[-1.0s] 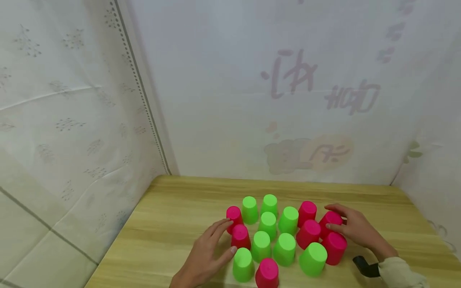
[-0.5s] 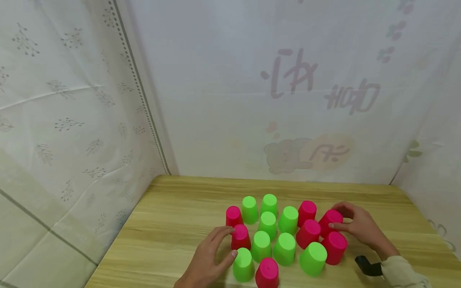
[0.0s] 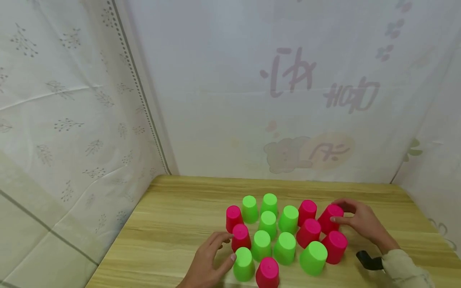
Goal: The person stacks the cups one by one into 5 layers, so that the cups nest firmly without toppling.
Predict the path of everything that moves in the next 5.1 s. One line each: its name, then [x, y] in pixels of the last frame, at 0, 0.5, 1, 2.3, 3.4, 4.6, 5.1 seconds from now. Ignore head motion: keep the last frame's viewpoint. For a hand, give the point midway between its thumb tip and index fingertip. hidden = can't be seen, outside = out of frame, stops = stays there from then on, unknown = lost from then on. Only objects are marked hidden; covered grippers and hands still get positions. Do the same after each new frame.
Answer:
pink plastic cup: [331, 218] [328, 207] [316, 191] [286, 182] [281, 181] stops
left hand: [230, 247] [232, 253] [235, 255] [238, 262] stops
right hand: [326, 213] [323, 201] [310, 185] [279, 176] [275, 176] [294, 170] [303, 191]

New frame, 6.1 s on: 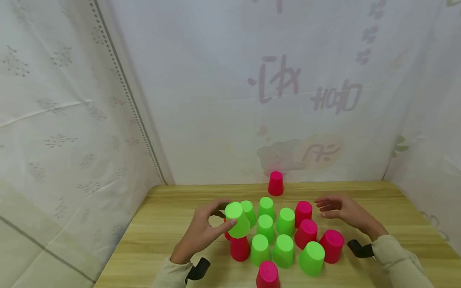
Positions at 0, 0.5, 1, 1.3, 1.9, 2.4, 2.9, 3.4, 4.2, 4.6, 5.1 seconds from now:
green plastic cup: [237, 219] [244, 196] [251, 184] [252, 182] [252, 186] [253, 187] [258, 184] stops
left hand: [229, 213] [238, 190] [247, 177] [249, 176] [248, 181] [247, 182] [251, 179] [250, 179] [237, 180] [229, 198] [229, 231]
right hand: [313, 208] [316, 214] [317, 216] [316, 216] [316, 218] [313, 219] [313, 219] [315, 218] [325, 229] [327, 237] [329, 233]

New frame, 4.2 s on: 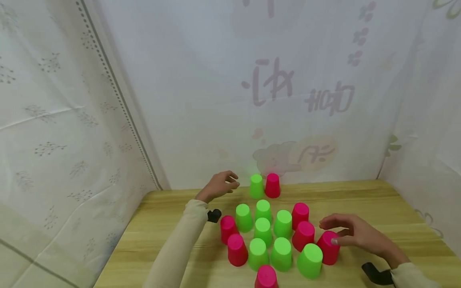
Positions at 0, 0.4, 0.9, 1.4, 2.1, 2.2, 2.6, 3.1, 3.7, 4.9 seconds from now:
pink plastic cup: [328, 248] [328, 247] [328, 243] [327, 227] [308, 197] [305, 193] [295, 189] [289, 185] stops
pink plastic cup: [237, 250] [237, 250] [237, 250] [237, 250] [237, 250] [237, 250] [237, 250] [237, 250] [237, 250] [232, 228]
left hand: [233, 183] [225, 202] [226, 236] [228, 244] [229, 245] [230, 245] [231, 245] [231, 245] [232, 246] [227, 223]
right hand: [322, 231] [324, 239] [326, 235] [324, 217] [303, 188] [300, 185] [290, 181] [284, 178] [285, 178] [304, 203]

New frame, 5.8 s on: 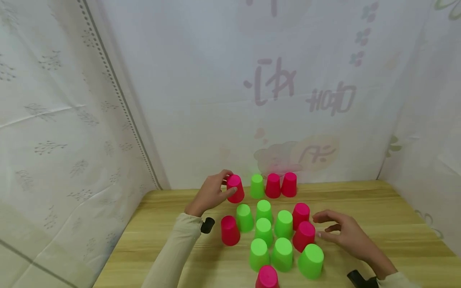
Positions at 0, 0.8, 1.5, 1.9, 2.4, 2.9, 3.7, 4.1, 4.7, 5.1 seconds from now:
green plastic cup: [310, 261] [310, 261] [310, 261] [309, 261] [309, 261] [310, 259] [319, 251] [321, 232] [317, 202] [315, 189]
left hand: [230, 184] [234, 185] [235, 186] [233, 186] [231, 186] [227, 186] [224, 220] [225, 224] [225, 226] [224, 228]
right hand: [310, 226] [310, 252] [308, 256] [306, 257] [307, 257] [307, 253] [316, 243] [321, 223] [316, 195] [312, 184]

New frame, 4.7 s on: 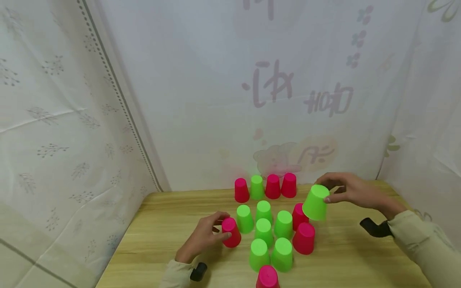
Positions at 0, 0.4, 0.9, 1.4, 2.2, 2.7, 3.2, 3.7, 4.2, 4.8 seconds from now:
green plastic cup: [316, 202] [314, 190] [310, 185] stops
pink plastic cup: [230, 232] [231, 233] [230, 233] [231, 233] [222, 227] [221, 212] [229, 198] [239, 181] [245, 175] [247, 174]
left hand: [225, 227] [224, 228] [225, 229] [224, 230] [217, 222] [214, 208] [222, 194] [233, 177] [239, 169] [241, 167]
right hand: [315, 195] [311, 184] [306, 179] [303, 178] [302, 180] [303, 179] [312, 177] [308, 185] [301, 211] [301, 226]

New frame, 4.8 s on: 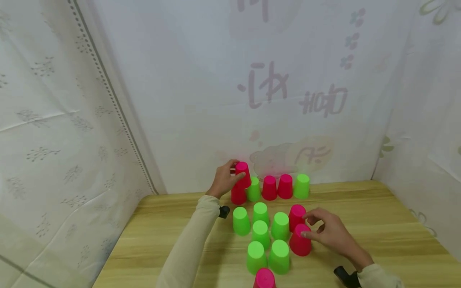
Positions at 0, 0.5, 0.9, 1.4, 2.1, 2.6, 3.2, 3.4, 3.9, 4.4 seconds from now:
pink plastic cup: [300, 240] [301, 240] [301, 240] [302, 239] [305, 229] [294, 215] [274, 188] [270, 182] [264, 172] [261, 172]
left hand: [237, 168] [238, 168] [236, 169] [231, 178] [235, 206] [238, 216] [237, 219] stops
right hand: [297, 227] [296, 234] [295, 234] [297, 232] [300, 221] [287, 208] [268, 182] [263, 175] [257, 166] [255, 164]

